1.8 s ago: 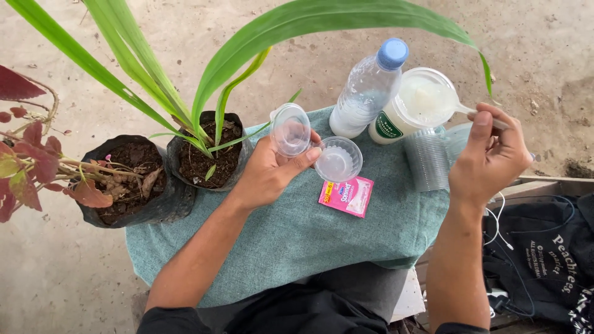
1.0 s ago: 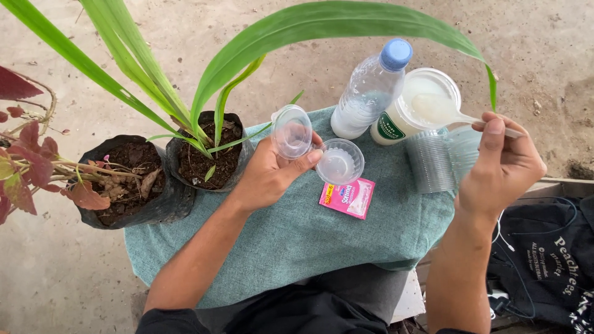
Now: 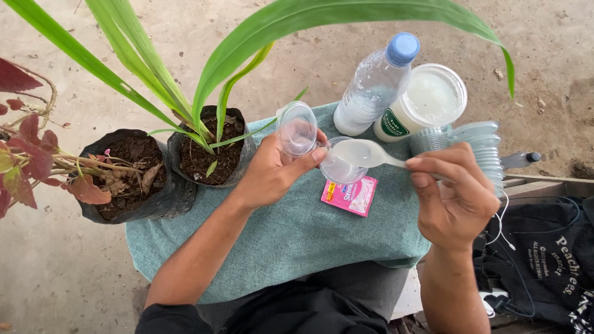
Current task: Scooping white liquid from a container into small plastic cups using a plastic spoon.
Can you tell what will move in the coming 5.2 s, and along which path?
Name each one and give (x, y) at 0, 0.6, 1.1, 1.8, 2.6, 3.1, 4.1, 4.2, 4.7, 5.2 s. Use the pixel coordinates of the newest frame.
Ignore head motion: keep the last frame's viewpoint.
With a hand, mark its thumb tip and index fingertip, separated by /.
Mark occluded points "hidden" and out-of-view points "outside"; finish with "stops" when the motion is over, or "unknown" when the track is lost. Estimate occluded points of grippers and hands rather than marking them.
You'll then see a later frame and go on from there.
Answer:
translucent white plastic spoon: (381, 157) (471, 98) (464, 102) (412, 146) (467, 116) (470, 99) (465, 104) (467, 104) (451, 136) (362, 155)
small clear plastic cup with hinged lid: (338, 161) (340, 157) (339, 158) (340, 158) (338, 158) (339, 157) (340, 158) (340, 159) (326, 163) (317, 162)
left hand: (324, 151)/(325, 144) (324, 150)/(324, 144) (324, 150)/(324, 144) (324, 151)/(325, 145) (323, 151)/(325, 144) (324, 150)/(324, 142) (325, 150)/(325, 145) (324, 153)/(324, 146) (312, 163)/(311, 154) (307, 161)/(303, 154)
right hand: (417, 172)/(414, 165) (499, 99)/(499, 97) (492, 99)/(481, 99) (451, 146)/(443, 144) (509, 123)/(500, 118) (499, 102)/(495, 100) (490, 99)/(480, 101) (496, 101)/(485, 102) (492, 140)/(484, 136) (385, 157)/(381, 156)

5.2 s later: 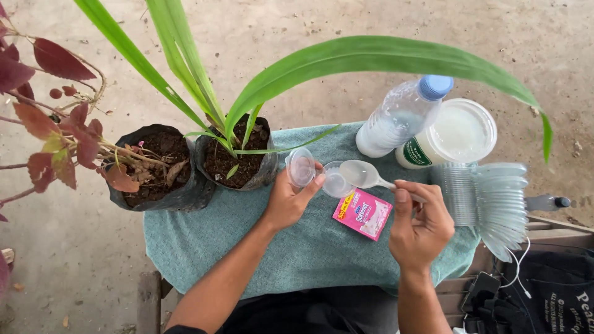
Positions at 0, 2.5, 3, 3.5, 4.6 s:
translucent white plastic spoon: (379, 181) hidden hidden (488, 294) (532, 121)
small clear plastic cup with hinged lid: (333, 180) (338, 239) (355, 218) (348, 172) (363, 142)
left hand: (323, 178)/(320, 170) (325, 238)/(323, 233) (342, 216)/(339, 209) (334, 174)/(335, 167) (346, 141)/(348, 132)

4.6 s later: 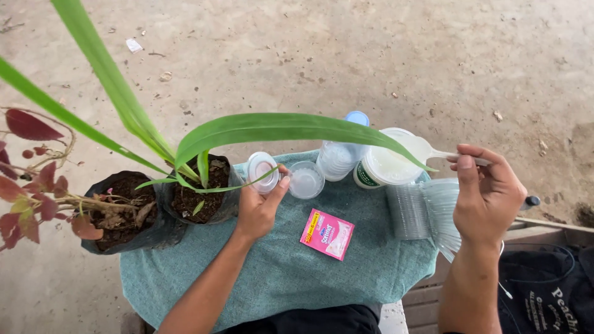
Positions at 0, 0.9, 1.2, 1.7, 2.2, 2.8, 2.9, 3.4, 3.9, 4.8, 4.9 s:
translucent white plastic spoon: (432, 153) (425, 153) (427, 154) (401, 183) (349, 191) (443, 167) (449, 157) (433, 152) (432, 157) (338, 206) (329, 206)
small clear plastic cup with hinged lid: (303, 179) (309, 174) (315, 180) (324, 192) (321, 191) (310, 198) (307, 198) stops
left hand: (287, 180)/(289, 171) (291, 170)/(297, 162) (295, 177)/(301, 170) (308, 190)/(308, 180) (305, 187)/(306, 180) (295, 198)/(297, 192) (293, 197)/(295, 192) (297, 197)/(298, 196) (297, 199)/(298, 196) stops
right hand: (465, 153)/(462, 148) (439, 151)/(434, 153) (459, 154)/(456, 154) (442, 183)/(441, 180) (380, 206)/(378, 205) (479, 182)/(476, 178) (483, 166)/(477, 163) (458, 156)/(452, 155) (455, 156)/(451, 154) (358, 212)/(354, 209) (348, 215)/(341, 213)

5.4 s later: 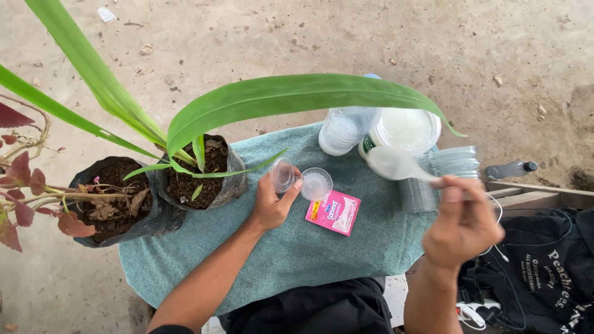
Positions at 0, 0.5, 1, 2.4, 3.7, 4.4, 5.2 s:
translucent white plastic spoon: (414, 171) (446, 123) (442, 127) (382, 179) (443, 136) (361, 185) (413, 169)
right hand: (453, 187)/(448, 179) (473, 127)/(466, 126) (471, 132)/(465, 129) (409, 191)/(403, 188) (479, 141)/(470, 139) (391, 188)/(383, 187) (447, 186)/(445, 179)

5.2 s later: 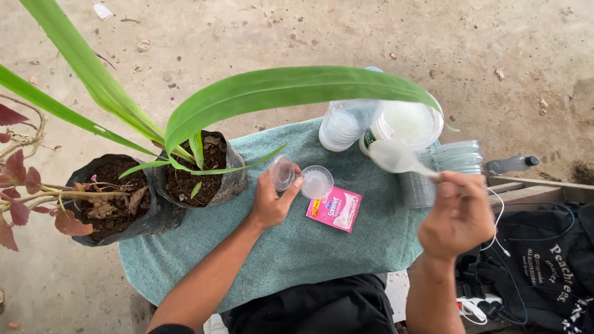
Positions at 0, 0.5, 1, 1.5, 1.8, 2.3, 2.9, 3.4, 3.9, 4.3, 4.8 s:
translucent white plastic spoon: (414, 164) (446, 129) (443, 130) (391, 177) (351, 185) (371, 179) (443, 136) (440, 135) (383, 177) (336, 187) (420, 161)
right hand: (448, 182)/(446, 174) (466, 140)/(463, 135) (466, 137)/(463, 133) (423, 184)/(414, 178) (372, 191)/(369, 188) (394, 193)/(391, 190) (460, 148)/(458, 142) (466, 143)/(459, 140) (412, 184)/(406, 180) (351, 195)/(346, 194) (454, 181)/(450, 171)

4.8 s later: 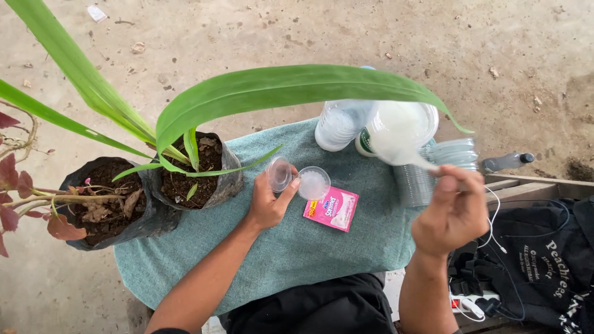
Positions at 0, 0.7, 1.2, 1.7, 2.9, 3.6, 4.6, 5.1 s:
translucent white plastic spoon: (415, 159) (432, 133) (421, 154) (349, 182) (444, 125) (434, 136) (339, 188) (447, 133)
right hand: (449, 178)/(445, 168) (443, 136)/(438, 131) (458, 163)/(449, 157) (371, 187)/(367, 185) (464, 134)/(461, 129) (474, 144)/(463, 142) (355, 200)/(352, 196) (475, 149)/(471, 141)

